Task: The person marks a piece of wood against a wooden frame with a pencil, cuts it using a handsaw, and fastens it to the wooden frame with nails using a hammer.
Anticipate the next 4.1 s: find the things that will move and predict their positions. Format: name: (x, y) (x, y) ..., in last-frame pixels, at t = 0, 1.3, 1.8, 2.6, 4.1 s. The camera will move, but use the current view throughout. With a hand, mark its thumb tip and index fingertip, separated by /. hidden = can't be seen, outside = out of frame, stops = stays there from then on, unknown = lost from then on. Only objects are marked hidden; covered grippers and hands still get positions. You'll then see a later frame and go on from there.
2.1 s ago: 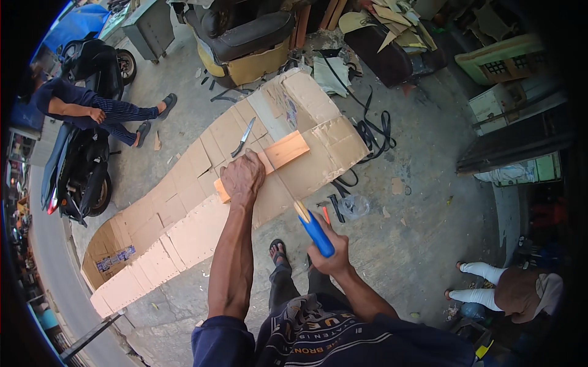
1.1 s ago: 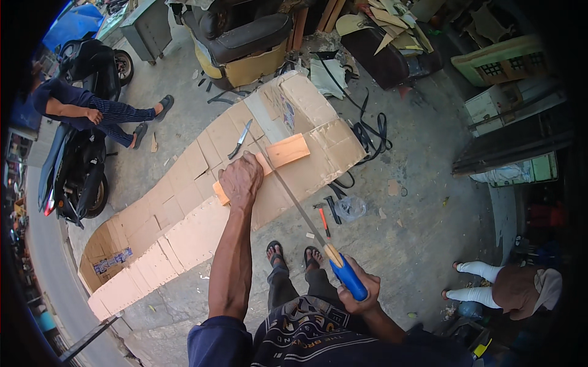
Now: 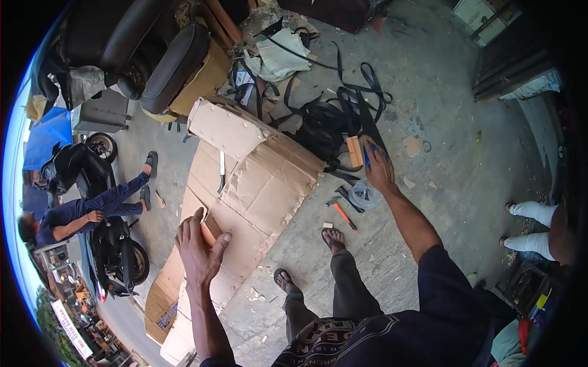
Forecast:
handsaw with blue handle: (368, 136) (346, 135) stops
short wooden block: (211, 230) (299, 227) stops
claw hammer with orange handle: (342, 213) (342, 213) (342, 213) (341, 209) (330, 217)
clear plastic bag of nails: (365, 195) (364, 192) (358, 195) (364, 192) (358, 206)
left hand: (230, 230)/(198, 207) (289, 225)/(285, 224) (309, 222)/(312, 222) (348, 204)/(347, 202) (301, 223)/(299, 221)
right hand: (367, 163)/(369, 140) (366, 189)/(368, 187) (371, 186)/(372, 182) (366, 196)/(367, 191) (334, 224)/(336, 220)

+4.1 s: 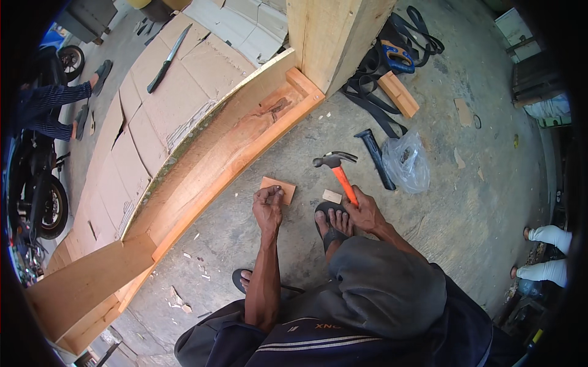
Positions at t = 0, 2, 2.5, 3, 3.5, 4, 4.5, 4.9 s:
claw hammer with orange handle: (345, 181) (307, 200) (325, 184) (292, 190) (297, 193) (287, 192) (345, 197) (294, 177)
left hand: (279, 188)/(276, 184) (266, 185)/(262, 184) (257, 178)/(254, 175) (265, 180)/(264, 177) (267, 181)/(266, 178) (300, 195)/(261, 182) (297, 191)/(257, 177) (293, 190)/(254, 176)
right hand: (348, 198)/(351, 192) (319, 206)/(329, 205) (329, 199)/(335, 198) (302, 201)/(314, 199) (298, 201)/(309, 194) (303, 198)/(310, 193) (304, 195)/(312, 187) (307, 181)/(316, 175)

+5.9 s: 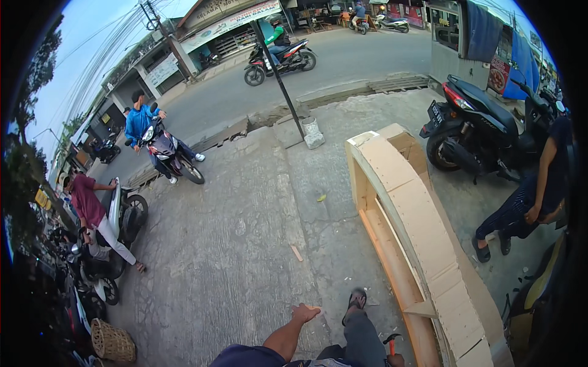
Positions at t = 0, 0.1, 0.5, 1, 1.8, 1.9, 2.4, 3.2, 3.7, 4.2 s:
short wooden block: (313, 309) (314, 300) (343, 235) (356, 224) (371, 213) (370, 213) (371, 212) (372, 208) (369, 207) (367, 208)
claw hammer with orange handle: (392, 347) (388, 338) (363, 294) (363, 266) (369, 241) (367, 230) (364, 225) (371, 225) (368, 214) (370, 212)
left hand: (318, 306)/(298, 303) (322, 302)/(304, 295) (340, 249)/(339, 237) (354, 238)/(364, 237) (369, 214)/(379, 209) (368, 214)/(377, 209) (369, 215)/(376, 212) (368, 211)/(374, 208) (361, 210)/(368, 208) (361, 212)/(367, 210)
right hand: (384, 352)/(388, 356) (380, 344)/(385, 348) (356, 296)/(354, 300) (360, 261)/(357, 263) (366, 235)/(365, 239) (362, 226)/(361, 230) (359, 221)/(358, 224) (364, 221)/(362, 223) (362, 217)/(361, 220) (364, 216)/(364, 220)

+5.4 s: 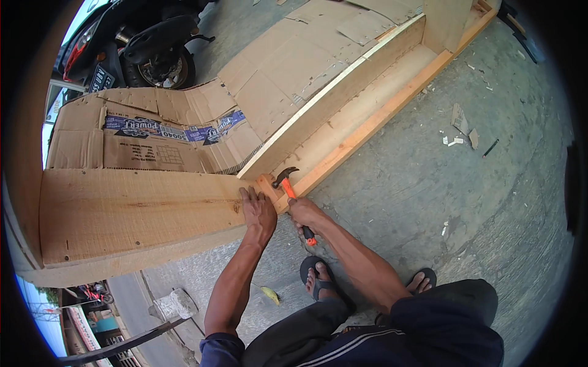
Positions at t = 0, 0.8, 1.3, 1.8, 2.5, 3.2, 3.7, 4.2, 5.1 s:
claw hammer with orange handle: (290, 193) (311, 147) (310, 171) (292, 163) (290, 152) (289, 171) (290, 206) (277, 196) (296, 216)
left hand: (266, 203)/(263, 197) (266, 206)/(263, 199) (276, 201)/(271, 194) (252, 210)/(251, 201) unknown
right hand: (290, 197)/(291, 213) (303, 153)/(301, 168) (300, 181)/(299, 188) (287, 170)/(285, 180) (267, 176)/(272, 187) (274, 180)/(275, 192) (273, 217)/(280, 221) (275, 201)/(275, 210) (282, 222)/(286, 231)

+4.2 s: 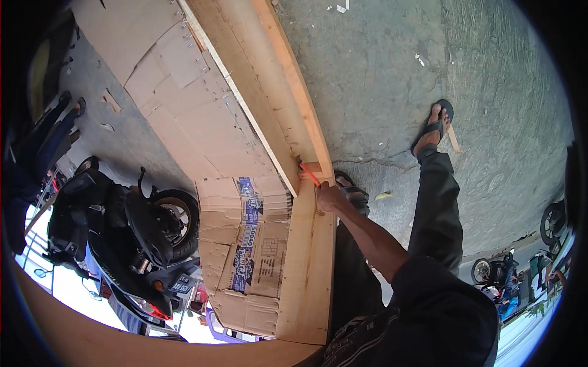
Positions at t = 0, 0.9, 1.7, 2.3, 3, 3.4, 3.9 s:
claw hammer with orange handle: (310, 174) (330, 165) (415, 175) (523, 137) hidden hidden hidden
left hand: (231, 365)/(196, 362) (226, 357)/(188, 349) outside (239, 348)/(198, 335) unknown
right hand: (313, 179)/(319, 179) (330, 178)/(337, 177) (415, 189)/(413, 198) (520, 142)/(516, 156) unknown

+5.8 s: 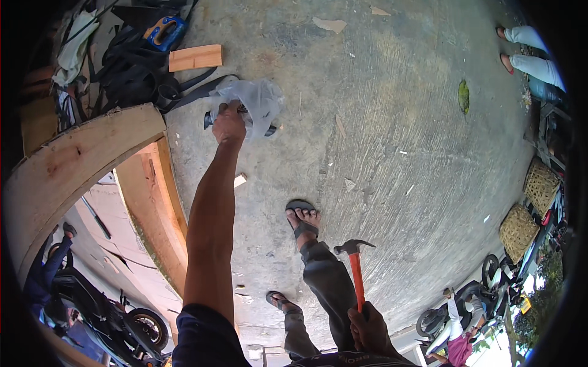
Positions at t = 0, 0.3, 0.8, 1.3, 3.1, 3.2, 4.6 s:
claw hammer with orange handle: (356, 275) (359, 272) (356, 271) (356, 273) (332, 327) (328, 331) (239, 350)
left hand: (237, 112)/(237, 104) (240, 114)/(239, 105) (246, 110)/(244, 110) (228, 129)/(229, 129) outside outside (298, 359)/(300, 361)
right hand: (349, 309)/(353, 313) (351, 306)/(355, 311) (350, 306)/(354, 311) (350, 306)/(352, 310) (331, 338)/(328, 329) (328, 340)/(328, 331) (237, 351)/(234, 352)

